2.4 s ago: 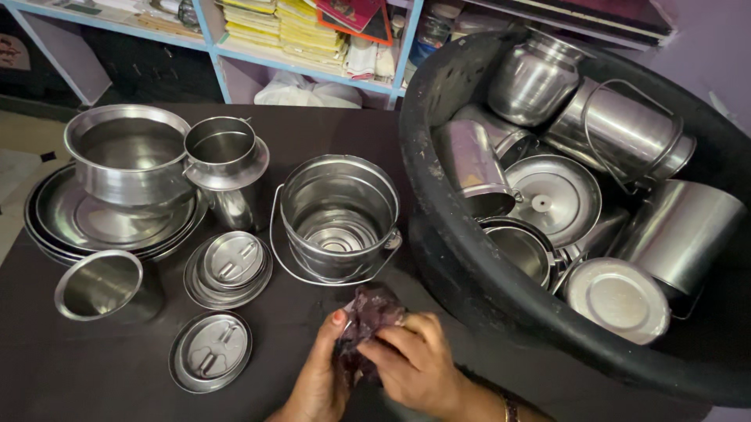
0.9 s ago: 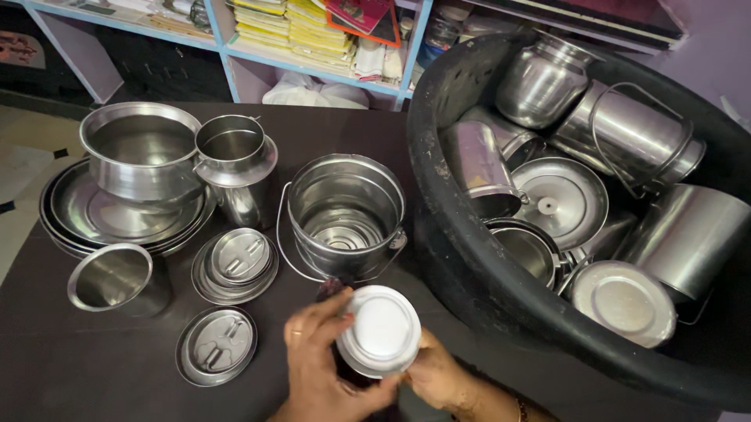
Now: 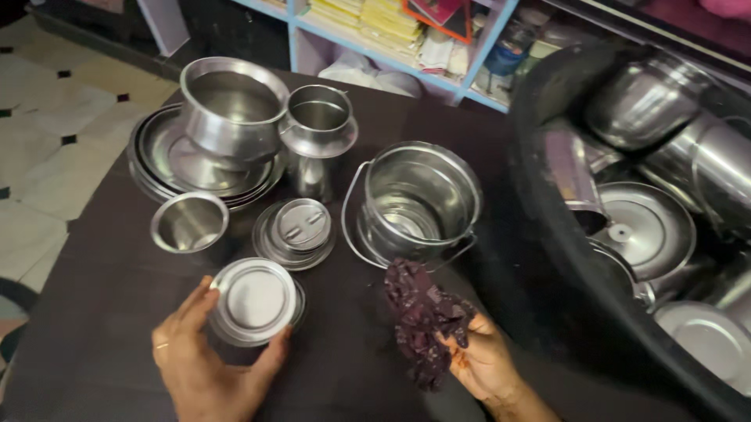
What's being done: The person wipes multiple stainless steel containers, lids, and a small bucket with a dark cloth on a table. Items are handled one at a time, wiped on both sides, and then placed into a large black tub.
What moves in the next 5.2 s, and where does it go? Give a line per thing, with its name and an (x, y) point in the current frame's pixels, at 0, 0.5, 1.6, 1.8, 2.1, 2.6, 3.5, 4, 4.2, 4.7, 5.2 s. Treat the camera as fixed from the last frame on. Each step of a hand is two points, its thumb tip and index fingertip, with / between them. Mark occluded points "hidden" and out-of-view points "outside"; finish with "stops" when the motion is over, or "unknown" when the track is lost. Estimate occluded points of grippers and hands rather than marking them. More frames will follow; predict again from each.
dark maroon cloth: (425, 319) (417, 317) (301, 383) (301, 383) (301, 383) (370, 360) (486, 323) (462, 336) hidden hidden hidden
small steel bucket with wire handle: (418, 205) (418, 205) (418, 205) (418, 205) (418, 205) (418, 205) (418, 205) (420, 262) (418, 271) (405, 277) (422, 271)
plain round steel lid: (253, 301) (264, 304) (181, 316) (173, 318) (240, 311) hidden hidden hidden hidden hidden hidden
steel lid with two clips: hidden hidden (260, 300) (259, 300) (308, 256) (266, 303) (278, 310) stops
steel lid with concentric rings: (408, 225) (408, 225) (408, 225) (408, 225) (408, 225) (408, 225) (408, 225) (400, 256) (399, 261) (423, 263) (409, 243)
left hand: (282, 329)/(215, 292) (287, 331)/(235, 285) (220, 336)/(126, 311) (217, 336)/(118, 311) (268, 346)/(194, 293) (283, 342)/(217, 285) (382, 338)/(381, 304) (415, 336)/(425, 314) (408, 348)/(413, 325) (423, 276)/(439, 244) (442, 300)/(450, 278)
right hand: (448, 332)/(440, 312) (438, 328)/(430, 305) (266, 334)/(274, 330) (263, 337)/(274, 334) (313, 287)/(317, 278) (287, 341)/(276, 321) (506, 323)/(509, 306) (469, 343)/(487, 324) (448, 343)/(451, 306) (444, 356)/(444, 332) (448, 346)/(455, 325)

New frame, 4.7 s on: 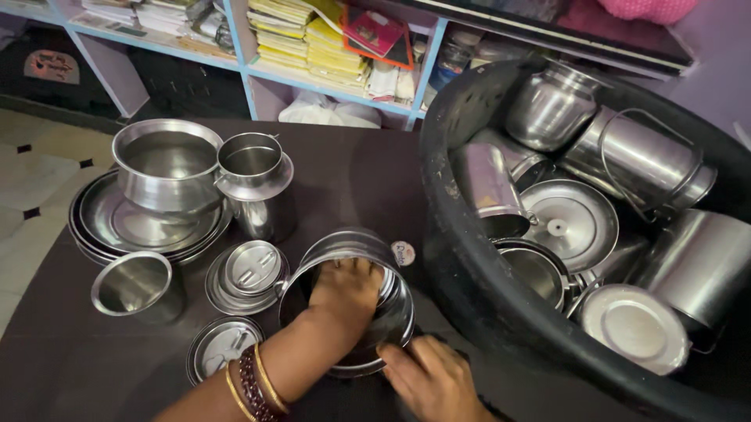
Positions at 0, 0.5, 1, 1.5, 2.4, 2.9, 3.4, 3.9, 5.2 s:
dark maroon cloth: hidden hidden hidden hidden (414, 307) (349, 332) (355, 345) (355, 365) (397, 317)
small steel bucket with wire handle: (347, 299) (361, 291) (350, 278) (378, 280) (354, 238) stops
steel lid with concentric rings: (378, 281) (356, 265) (404, 266) (376, 256) (343, 348) (350, 328) (344, 325) (347, 331) (353, 366)
left hand: (365, 295)/(376, 261) (374, 317)/(378, 294) (382, 307)/(388, 285) (344, 283)/(338, 261) (314, 317)/(329, 305) (325, 320)/(341, 309) (326, 325)/(328, 306) (309, 320)/(320, 297) (343, 351)/(348, 350)
right hand: (390, 371)/(384, 347) (391, 360)/(393, 338) (394, 351)/(399, 325) (396, 346)/(400, 315) (431, 333)/(424, 277) (344, 386)/(330, 366) (362, 359)/(366, 321) (367, 376)/(352, 339) (397, 322)/(399, 314)

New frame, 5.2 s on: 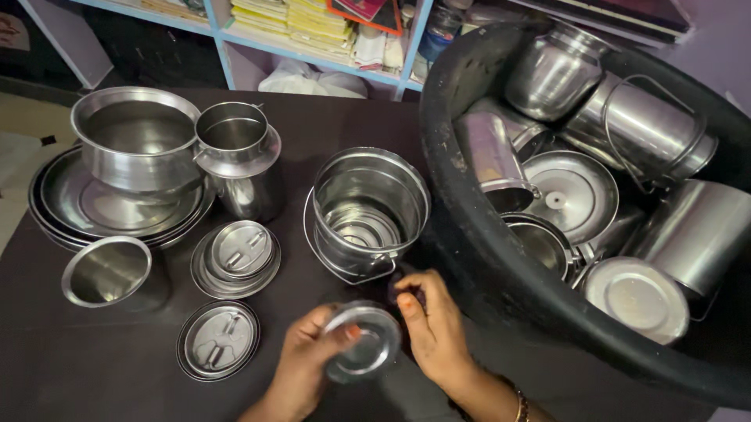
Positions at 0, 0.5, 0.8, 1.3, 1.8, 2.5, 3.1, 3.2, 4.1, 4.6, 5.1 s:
dark maroon cloth: (405, 293) (336, 325) (374, 291) (345, 306) (400, 336) (309, 368) (366, 308) (379, 328) (350, 317) (358, 358) (396, 352)
steel lid with concentric rings: (360, 342) (363, 313) (355, 338) (346, 354) (360, 346) (332, 319) (359, 361) (346, 349) (338, 333) (335, 303) (206, 320)
left hand: (350, 328)/(354, 326) (319, 298)/(350, 303) (318, 313)/(354, 307) (319, 333)/(348, 333) (317, 373)/(346, 357) (282, 297)/(329, 301) (331, 330)/(343, 350) (310, 305)/(322, 331) (317, 302)/(348, 277) (308, 306)/(330, 271) (166, 318)/(161, 293)
right hand: (407, 298)/(406, 289) (331, 376)/(320, 334) (378, 327)/(380, 286) (358, 359)/(357, 315) (380, 342)/(374, 299) (336, 397)/(306, 386) (396, 328)/(381, 298) (378, 358)/(369, 318) (356, 332)/(351, 301) (376, 337)/(368, 299) (408, 308)/(393, 336)

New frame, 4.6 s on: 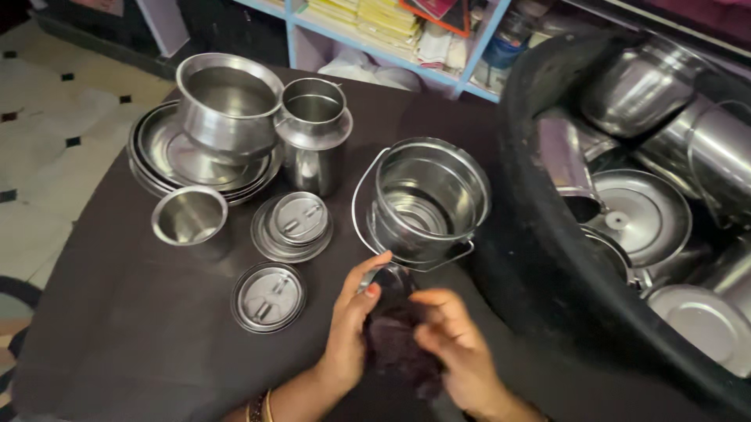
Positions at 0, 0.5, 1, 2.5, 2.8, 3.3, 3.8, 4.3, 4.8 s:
dark maroon cloth: (401, 349) (443, 350) (439, 329) hidden (413, 333) (430, 321) (447, 309) (463, 297) (420, 289)
small steel bucket with wire handle: (428, 200) (428, 200) (428, 200) (416, 261) (423, 257) (426, 236) (452, 230) (437, 208) (437, 208)
steel lid with concentric rings: (387, 293) (265, 289) (269, 304) (285, 299) stops
steel lid with two clips: hidden hidden hidden (436, 238) (432, 218) (484, 228) (403, 211) (396, 310) (406, 318)
left hand: (367, 290)/(387, 262) (233, 280)/(231, 257) (239, 294)/(233, 274) (422, 250)/(428, 238) (433, 257)/(433, 244) (459, 257)/(468, 234) (386, 208)/(386, 198) (365, 277)/(389, 268) (388, 298)/(405, 285)
right hand: (422, 333)/(417, 295) (462, 309)/(440, 334) (422, 311)/(441, 272) (422, 335)/(433, 323) (425, 327)/(437, 317) (438, 316)/(447, 307) (438, 295)/(457, 286) (475, 314)/(487, 252) (408, 339)/(402, 326)

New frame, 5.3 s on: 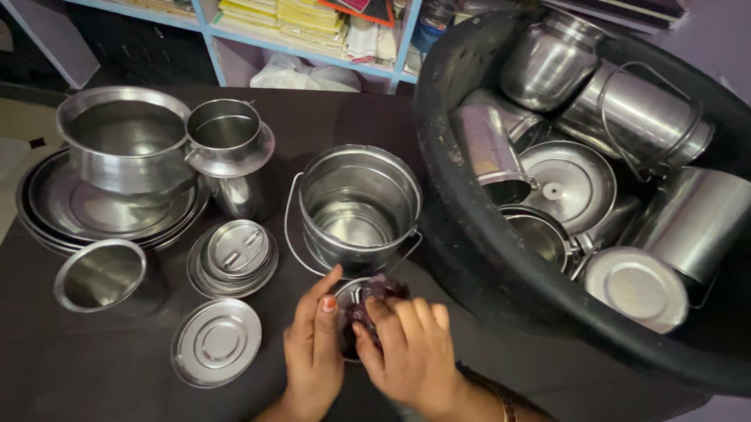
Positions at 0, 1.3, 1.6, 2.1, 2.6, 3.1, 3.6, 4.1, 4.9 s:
dark maroon cloth: (375, 307) (363, 307) (392, 351) (377, 315) (404, 351) (344, 346) (356, 335) (392, 390) (404, 330)
steel lid with two clips: (361, 314) (350, 314) (318, 301) (363, 319) (354, 309) (364, 333) (375, 357) (360, 339) (174, 320)
left hand: (328, 302)/(337, 275) (321, 312)/(316, 284) (270, 285)/(284, 262) (340, 305)/(344, 282) (319, 300)/(324, 280) (379, 344)/(406, 353) (383, 349)/(386, 318) (332, 306)/(322, 294) (145, 306)/(144, 307)
right hand: (359, 332)/(371, 303) (362, 339)/(364, 304) (418, 361)/(420, 331) (391, 344)/(391, 326) (411, 343)/(411, 322) (350, 404)/(343, 375) (392, 363)/(373, 303) (399, 320)/(356, 328) (404, 304)/(401, 297)

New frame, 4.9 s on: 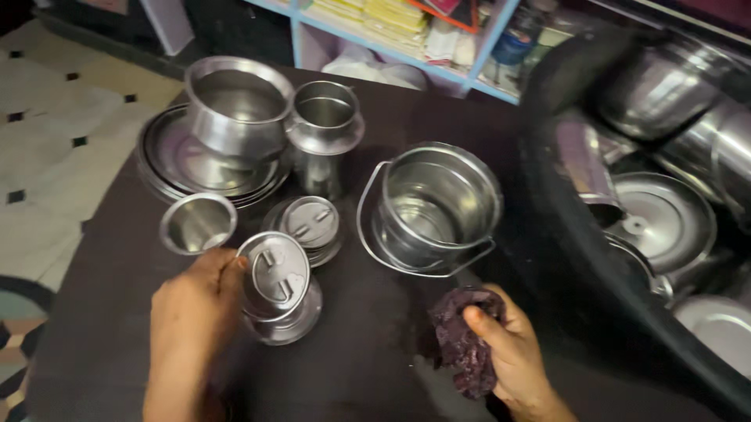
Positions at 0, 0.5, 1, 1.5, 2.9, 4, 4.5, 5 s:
dark maroon cloth: (467, 335) (456, 341) (497, 323) (473, 273) (457, 335) (457, 316) (449, 331) (445, 271)
small steel bucket with wire handle: (437, 206) (437, 206) (437, 206) (444, 220) (442, 260) (452, 275) (453, 281) (436, 227)
steel lid with two clips: (272, 275) (277, 302) (289, 301) stops
deep flat steel lid: (422, 222) (422, 222) (422, 222) (423, 235) (415, 247) (442, 216) (435, 231) (390, 199)
left hand: (242, 258)/(237, 258) (252, 277)/(252, 279) (266, 270)/(239, 282) (399, 324)/(400, 295) (425, 302)/(412, 298) (440, 212)/(424, 204) (443, 244)/(417, 235) (407, 205)/(387, 204)
right hand: (472, 310)/(467, 302) (478, 316)/(463, 294) (488, 347)/(520, 308) (473, 301)/(465, 266) (452, 350)/(449, 333) (458, 338)/(459, 327) (448, 354)/(449, 344) (448, 298)/(443, 276)

